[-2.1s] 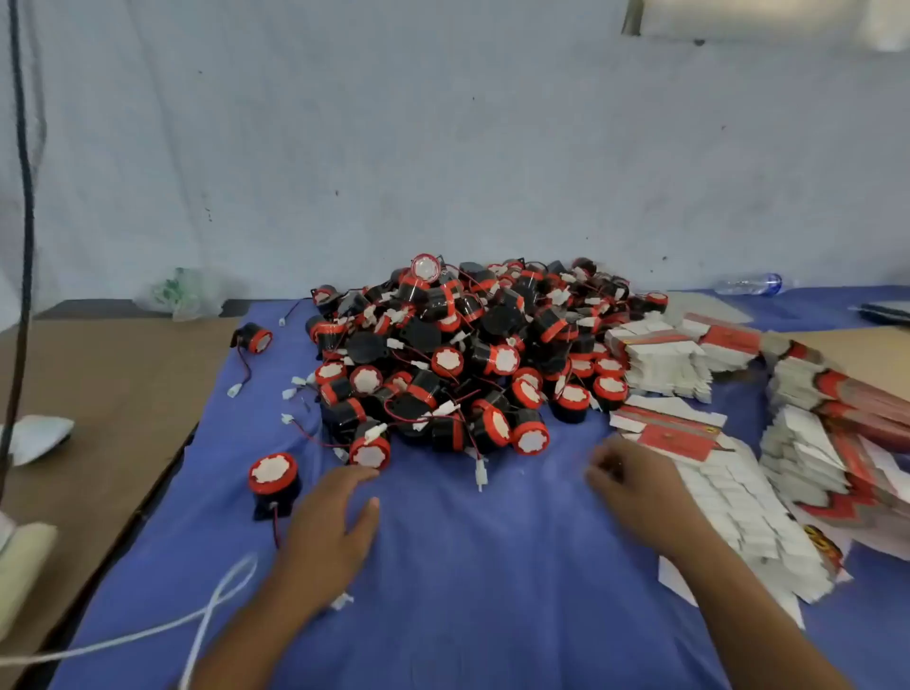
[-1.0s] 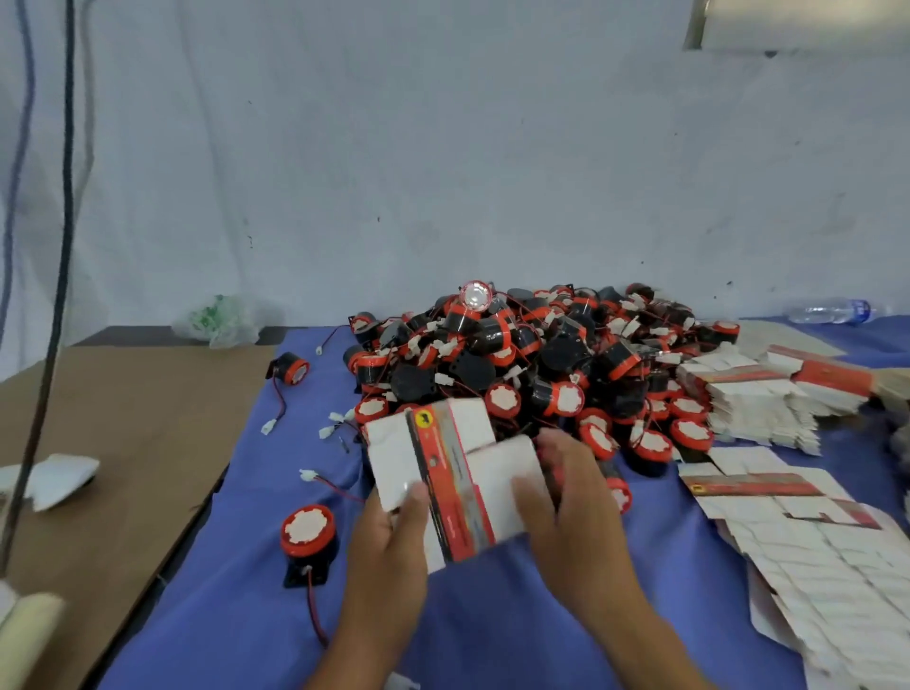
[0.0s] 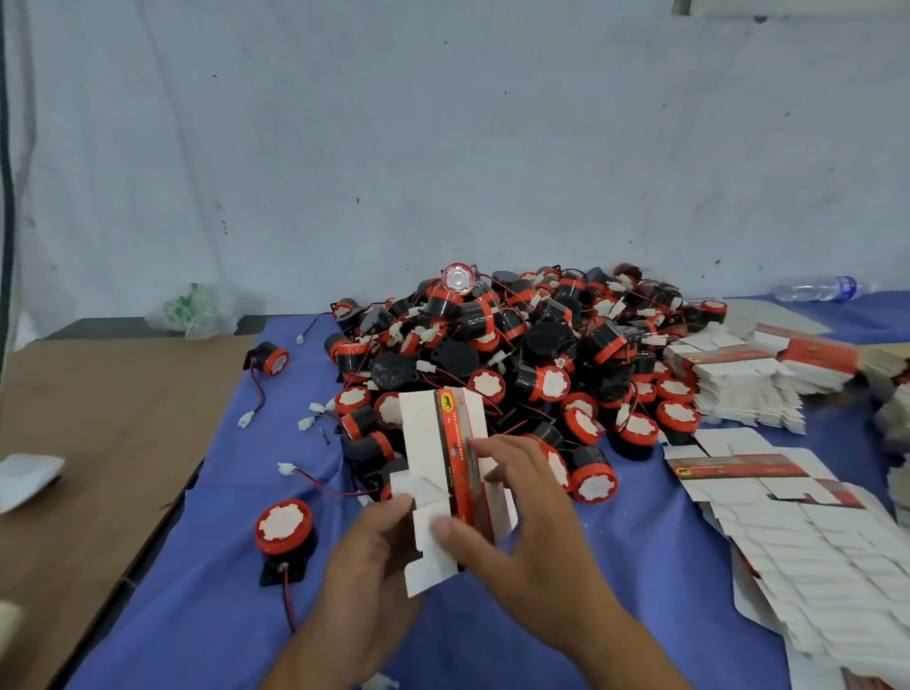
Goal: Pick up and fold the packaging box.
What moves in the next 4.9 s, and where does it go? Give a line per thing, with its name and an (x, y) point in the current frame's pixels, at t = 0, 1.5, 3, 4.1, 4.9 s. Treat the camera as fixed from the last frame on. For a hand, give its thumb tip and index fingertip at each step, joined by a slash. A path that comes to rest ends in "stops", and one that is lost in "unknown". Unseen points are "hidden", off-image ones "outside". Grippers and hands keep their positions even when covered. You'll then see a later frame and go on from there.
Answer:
red and white packaging box: (452, 481) (499, 523) (445, 518) (469, 503) (470, 516)
left hand: (415, 504)/(451, 483) (492, 529)/(490, 465) (414, 480)/(408, 461) (486, 543)/(439, 442) (496, 549)/(443, 449)
right hand: (435, 523)/(459, 447) (511, 468)/(489, 454) (455, 494)/(450, 475) (461, 497)/(459, 434) (476, 486)/(458, 443)

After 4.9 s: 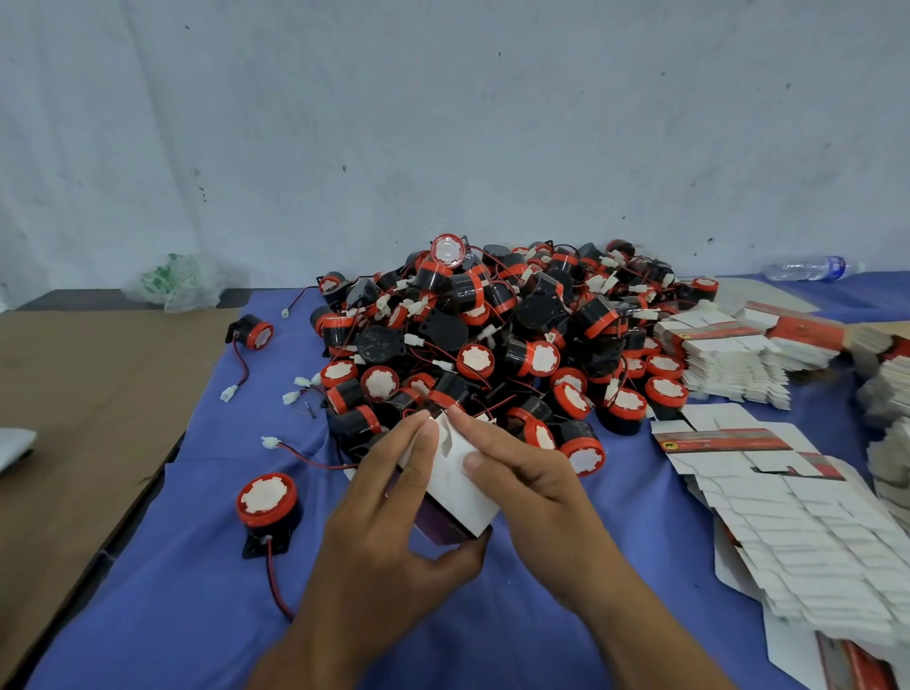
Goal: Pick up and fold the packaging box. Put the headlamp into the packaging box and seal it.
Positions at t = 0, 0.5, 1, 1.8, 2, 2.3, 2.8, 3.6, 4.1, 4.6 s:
red and white packaging box: (455, 487) (461, 479) (493, 463) (470, 508) (474, 520) (484, 521) (491, 520) (479, 507) (461, 504) (463, 518)
red and black headlamp: (582, 450) (582, 450) (582, 450) (582, 450) (581, 450) (581, 451) (667, 378) (494, 492) hidden hidden
left hand: (481, 520)/(429, 420) (490, 520)/(437, 419) (482, 529)/(460, 417) (469, 531)/(430, 515) (455, 544)/(440, 510) (487, 577)/(471, 484) (491, 574)/(474, 503) (462, 502)/(487, 490) (441, 511)/(444, 476) (469, 516)/(463, 512)
right hand: (462, 457)/(444, 414) (477, 440)/(460, 401) (476, 514)/(466, 428) (480, 566)/(498, 529) (551, 432)/(556, 446) (562, 462)/(573, 417) (683, 375)/(670, 357) (460, 499)/(490, 481) (425, 516)/(415, 512) (452, 475)/(445, 465)

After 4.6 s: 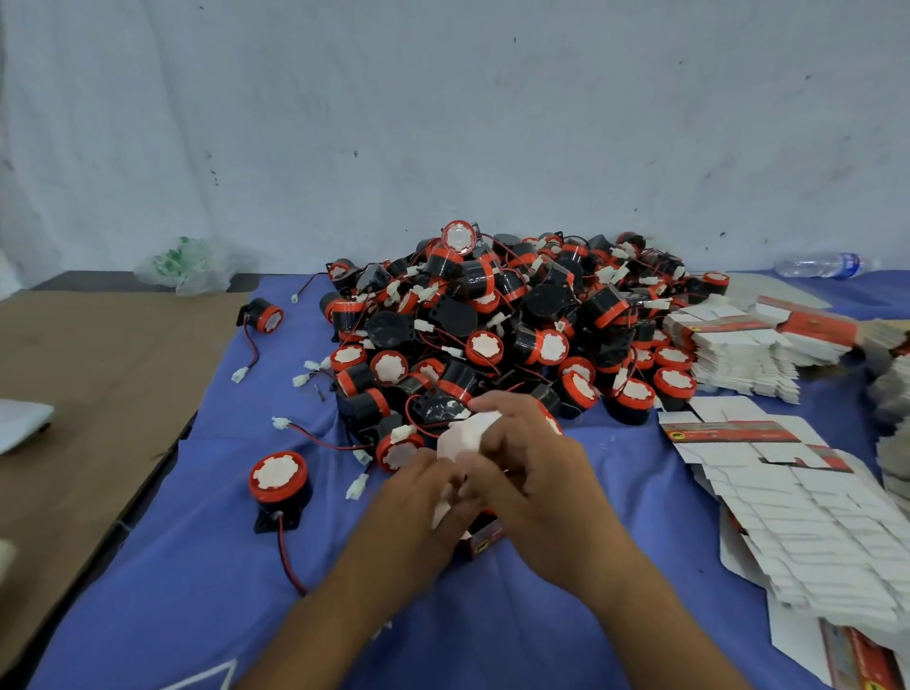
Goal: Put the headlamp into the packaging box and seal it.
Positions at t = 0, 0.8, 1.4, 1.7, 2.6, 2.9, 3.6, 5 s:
red and white packaging box: (472, 498) (475, 479) (479, 472) (479, 469) (501, 476) (492, 473) (487, 492) (490, 496)
red and black headlamp: hidden (495, 496) (495, 484) (495, 479) (516, 479) (503, 478) hidden hidden
left hand: (478, 496)/(472, 493) (476, 514)/(476, 465) (469, 509)/(456, 449) (476, 510)/(451, 445) (488, 477)/(491, 455) (468, 472)/(482, 450) (477, 515)/(478, 473) (464, 523)/(472, 481)
right hand: (463, 454)/(458, 442) (459, 493)/(441, 483) (457, 491)/(459, 508) (470, 483)/(465, 461) (546, 423)/(538, 410) (539, 434)/(520, 450) (498, 511)/(483, 461) (494, 495)/(468, 471)

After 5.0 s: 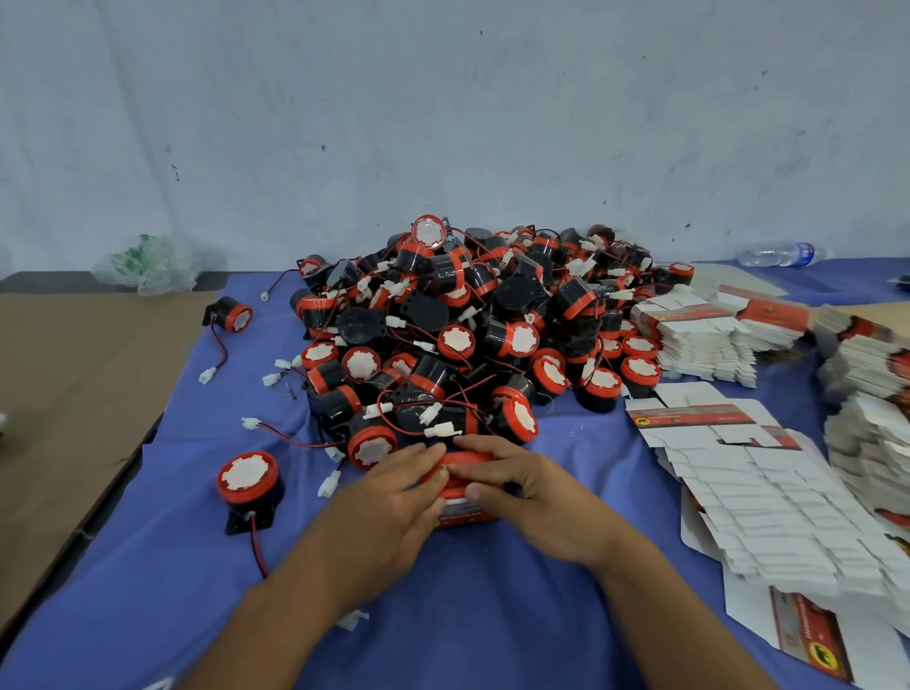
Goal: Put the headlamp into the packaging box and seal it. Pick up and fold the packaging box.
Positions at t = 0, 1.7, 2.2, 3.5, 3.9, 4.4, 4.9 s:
red and white packaging box: (694, 414) (694, 414) (690, 389) (456, 437) (462, 443) (478, 472) (458, 489)
left hand: (435, 515)/(443, 473) (423, 501)/(430, 496) (427, 493)/(435, 488) (507, 502)/(402, 401) (498, 495)/(437, 390) (521, 541)/(480, 408) (500, 527)/(427, 397)
right hand: (464, 486)/(439, 464) (892, 490)/outside (703, 413)/(698, 416) (523, 445)/(508, 411) (519, 439)/(516, 400) (466, 508)/(469, 423) (455, 520)/(446, 437)

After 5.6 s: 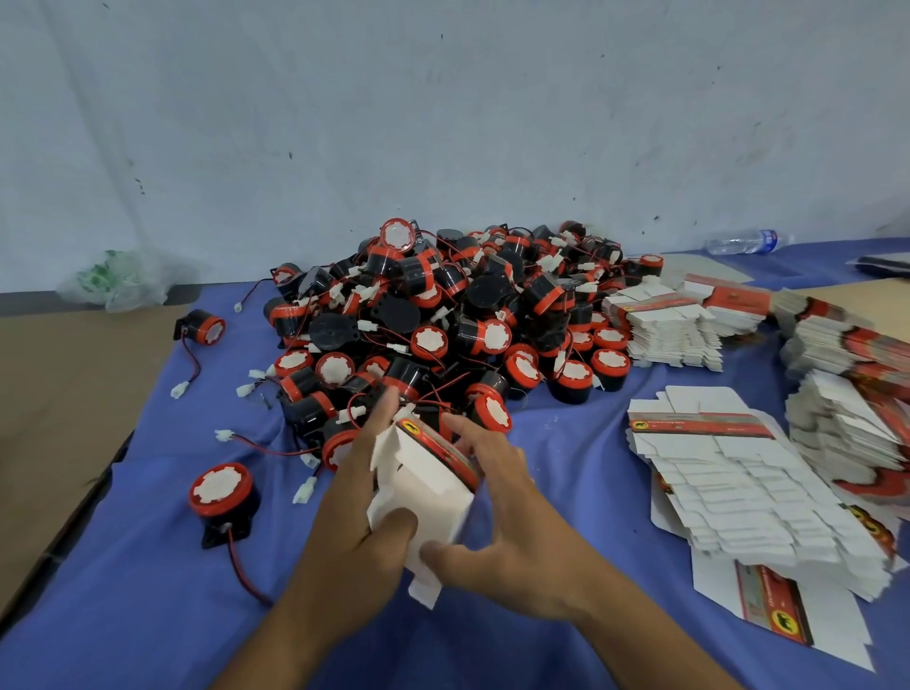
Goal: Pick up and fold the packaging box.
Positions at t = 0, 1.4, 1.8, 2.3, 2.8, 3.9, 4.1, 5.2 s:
red and white packaging box: (422, 491) (471, 528) (446, 511) (452, 485) (434, 466) (454, 491) (446, 486) (445, 482)
left hand: (403, 513)/(408, 397) (452, 490)/(475, 471) (426, 476)/(448, 451) (456, 482)/(447, 437) (422, 484)/(402, 415) (485, 539)/(447, 436) (482, 543)/(421, 412) (486, 511)/(420, 417)
right hand: (420, 555)/(439, 417) (466, 486)/(434, 488) (447, 491)/(417, 465) (447, 455)/(429, 436) (446, 480)/(424, 423) (451, 474)/(445, 436) (448, 471)/(440, 427) (451, 452)/(436, 411)

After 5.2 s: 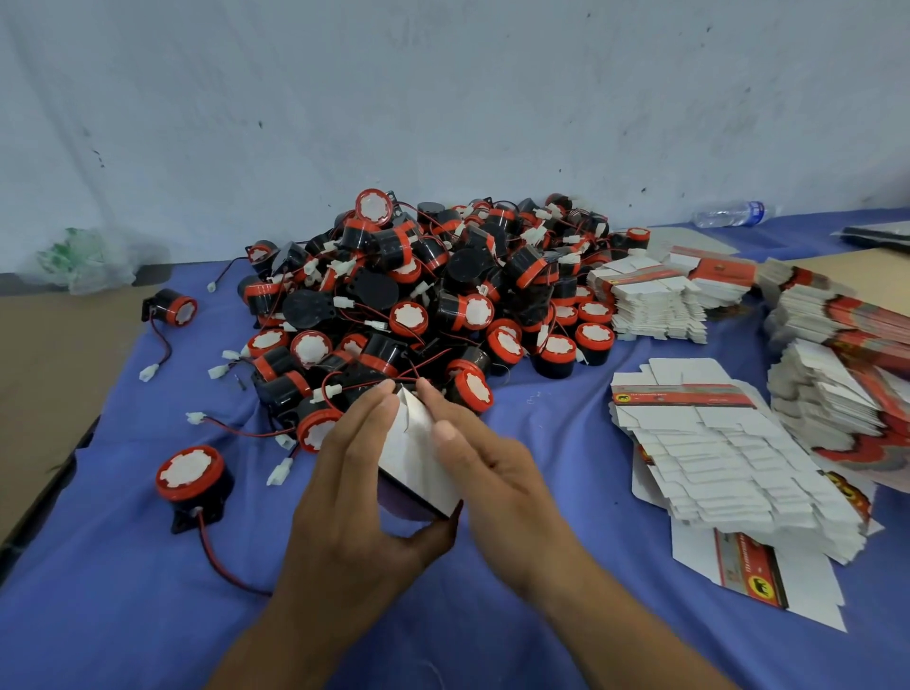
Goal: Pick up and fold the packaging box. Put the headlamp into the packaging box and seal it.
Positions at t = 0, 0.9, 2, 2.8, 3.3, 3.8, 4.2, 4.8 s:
red and white packaging box: (417, 460) (435, 449) (478, 510) (441, 469) (423, 465) (419, 462) (420, 461) (433, 457)
red and black headlamp: (469, 391) (469, 391) (469, 391) (461, 402) (444, 442) (434, 457) (438, 457) (444, 457)
left hand: (461, 487)/(390, 393) (441, 474)/(411, 387) (454, 548)/(437, 490) (437, 502)/(410, 457) (429, 488)/(431, 440) (397, 463)/(409, 488) (414, 470)/(415, 491) (418, 464)/(416, 457)
right hand: (423, 428)/(406, 386) (427, 476)/(425, 398) (484, 398)/(490, 360) (472, 411)/(466, 355) (429, 463)/(425, 445) (424, 461)/(439, 476) (420, 448)/(409, 442) (460, 467)/(456, 471)

